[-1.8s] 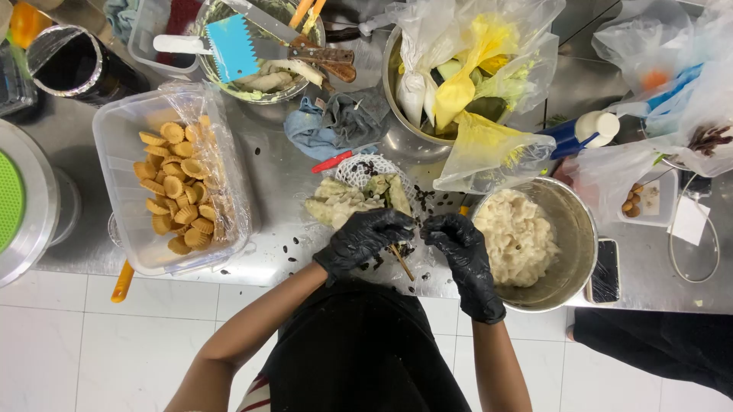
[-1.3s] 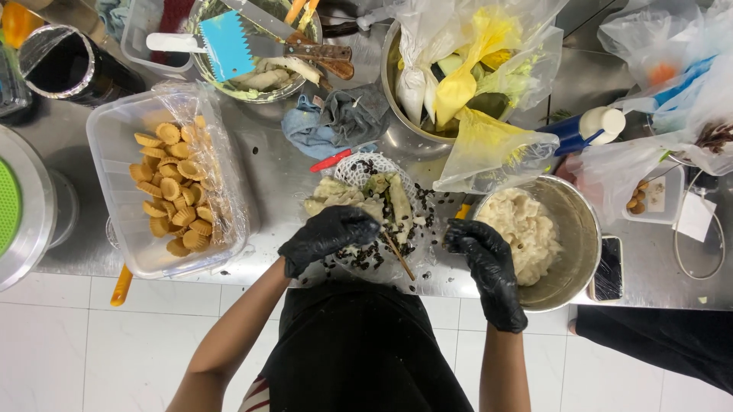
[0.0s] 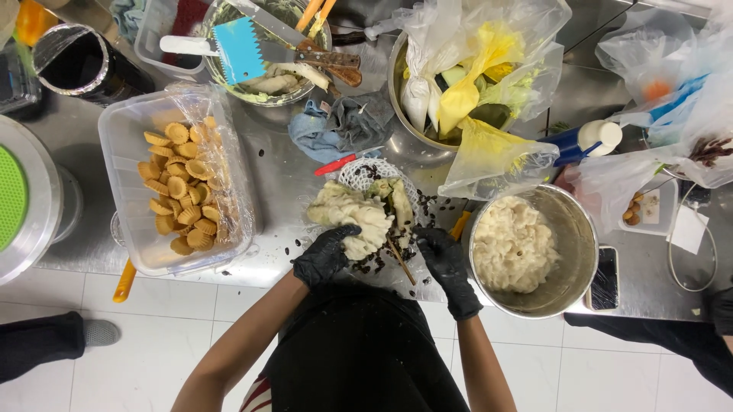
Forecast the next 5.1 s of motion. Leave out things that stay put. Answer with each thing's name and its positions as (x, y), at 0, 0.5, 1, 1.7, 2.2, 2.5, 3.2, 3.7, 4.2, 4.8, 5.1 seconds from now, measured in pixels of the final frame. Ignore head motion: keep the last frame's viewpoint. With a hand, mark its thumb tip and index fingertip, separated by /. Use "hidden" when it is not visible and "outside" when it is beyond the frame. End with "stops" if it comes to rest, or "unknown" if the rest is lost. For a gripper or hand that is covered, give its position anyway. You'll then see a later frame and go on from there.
large chunk of white soursop fruit: (353, 220) (352, 215) (373, 217) (366, 216) (362, 215) (348, 202) (353, 205) (347, 204) (361, 217) stops
left hand: (356, 230)/(364, 234) (347, 224)/(353, 227) (370, 230)/(373, 234) (364, 228)/(371, 232) (359, 224)/(363, 220) (346, 214)/(349, 212) (348, 216)/(348, 216) (340, 215)/(345, 212) (359, 232)/(363, 225) (361, 232)/(366, 226) (358, 228)/(362, 220)
right hand: (421, 242)/(417, 231) (471, 262)/(464, 247) (445, 248)/(448, 234) (385, 242)/(387, 226) (402, 242)/(397, 223) (404, 251)/(399, 220) (513, 260)/(522, 245) (531, 265)/(522, 245) (398, 244)/(401, 220) (385, 240)/(385, 219) (394, 235)/(389, 215)

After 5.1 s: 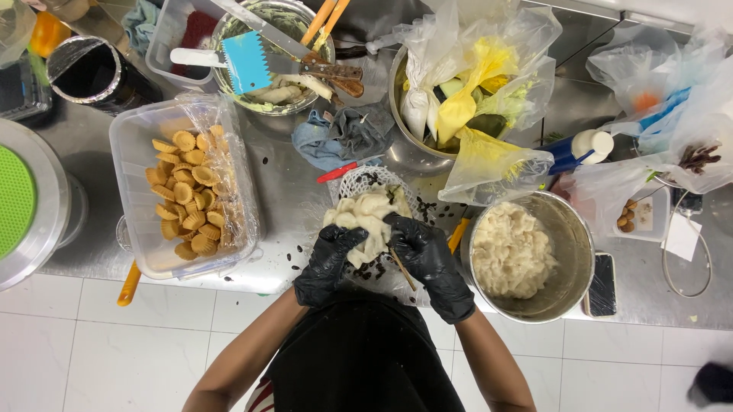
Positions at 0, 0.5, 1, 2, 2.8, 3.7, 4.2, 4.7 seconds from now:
left hand: (360, 233)/(364, 225) (348, 223)/(354, 215) (348, 228)/(356, 220) (356, 227)/(357, 214) (353, 225)/(357, 221) (356, 224)/(359, 218) (366, 227)/(370, 219) (362, 226)/(370, 226)
right hand: (395, 240)/(391, 220) (392, 248)/(396, 225) (390, 243)/(394, 228) (386, 237)/(392, 223) (390, 248)/(393, 226) (396, 246)/(397, 223) (379, 239)/(384, 226) (386, 245)/(386, 221)

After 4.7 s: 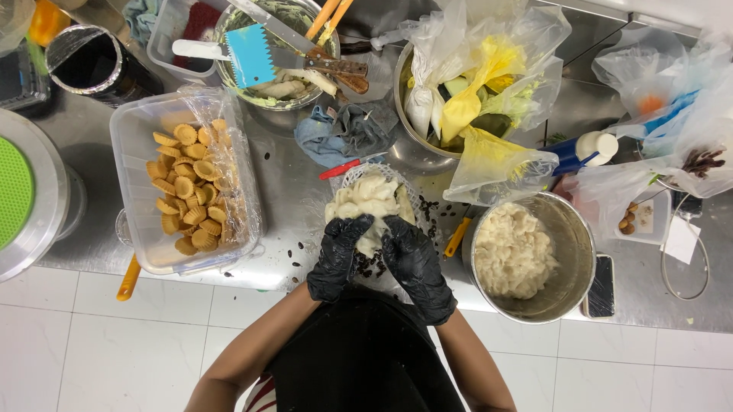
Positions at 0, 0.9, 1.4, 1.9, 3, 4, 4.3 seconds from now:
large chunk of white soursop fruit: (369, 207) (370, 209) (382, 216) (371, 212) (363, 208) stops
left hand: (363, 224)/(371, 223) (356, 225)/(367, 219) (370, 241)/(380, 228) (358, 222)/(367, 221) (353, 249)/(362, 216) (362, 225)/(372, 218) (360, 222)/(369, 218)
right hand: (387, 243)/(387, 219) (394, 240)/(402, 224) (453, 238)/(434, 243) (534, 265)/(521, 257) (494, 266)/(472, 248) (380, 248)/(377, 224) (384, 244)/(378, 224)

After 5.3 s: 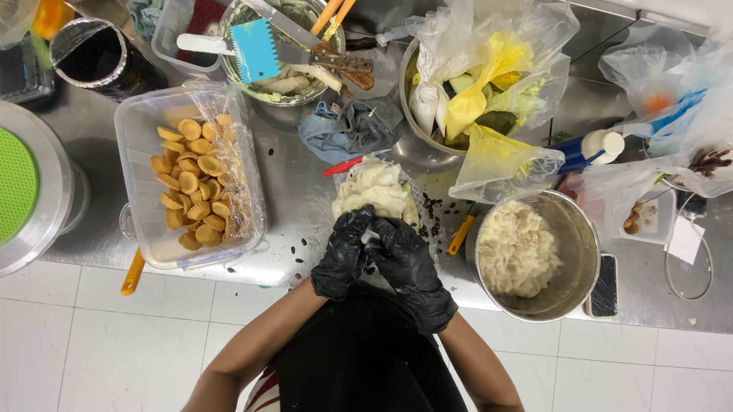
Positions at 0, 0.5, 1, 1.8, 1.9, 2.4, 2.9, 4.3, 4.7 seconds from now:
left hand: (364, 219)/(375, 212) (369, 220)/(376, 214) (354, 200)/(364, 200) (361, 203)/(370, 200) (359, 203)/(367, 198) (357, 194)/(365, 192) (361, 212)/(370, 210) stops
right hand: (372, 247)/(372, 221) (378, 242)/(370, 223) (399, 245)/(395, 225) (388, 242)/(378, 222) (390, 242)/(376, 218) (392, 244)/(396, 221) (396, 244)/(397, 217) (396, 244)/(398, 224) (401, 240)/(400, 221)

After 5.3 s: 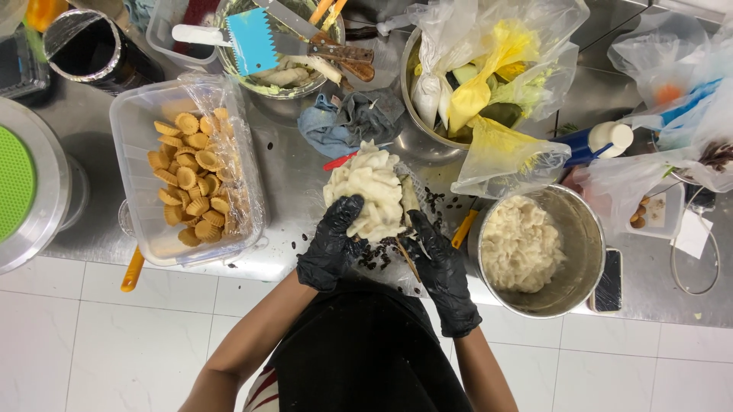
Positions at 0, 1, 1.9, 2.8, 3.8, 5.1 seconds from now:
left hand: (353, 217)/(356, 202) (364, 214)/(370, 219) (366, 209)/(367, 222) (353, 208)/(364, 205) (342, 196)/(346, 193) (371, 223)/(378, 221)
right hand: (414, 243)/(419, 214) (394, 244)/(392, 220) (389, 247)/(385, 223) (415, 241)/(409, 214) (438, 254)/(425, 221) (375, 248)/(386, 209)

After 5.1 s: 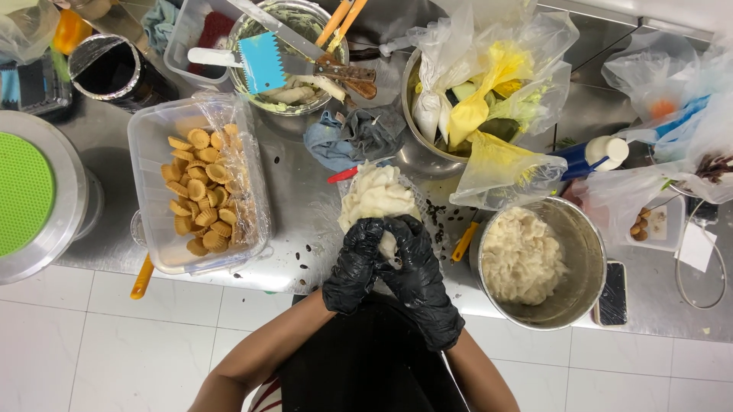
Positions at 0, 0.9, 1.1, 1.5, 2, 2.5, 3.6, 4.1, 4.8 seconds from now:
large chunk of white soursop fruit: (378, 201) (377, 201) (377, 201) (375, 210) (380, 208) (379, 211) (379, 207) (385, 227) (386, 229)
left hand: (376, 233)/(383, 232) (373, 227)/(378, 227) (373, 228)/(377, 226) (365, 229)/(369, 219) (374, 232)/(378, 225) (368, 229)/(369, 221) (372, 222)/(377, 217) (387, 270)/(393, 244) (390, 268)/(401, 239)
right hand: (379, 258)/(390, 219) (378, 249)/(386, 222) (382, 253)/(387, 225) (410, 235)/(414, 220) (396, 243)/(415, 218) (447, 240)/(445, 232) (383, 250)/(389, 228) (458, 268)/(457, 256) (411, 277)/(422, 252)

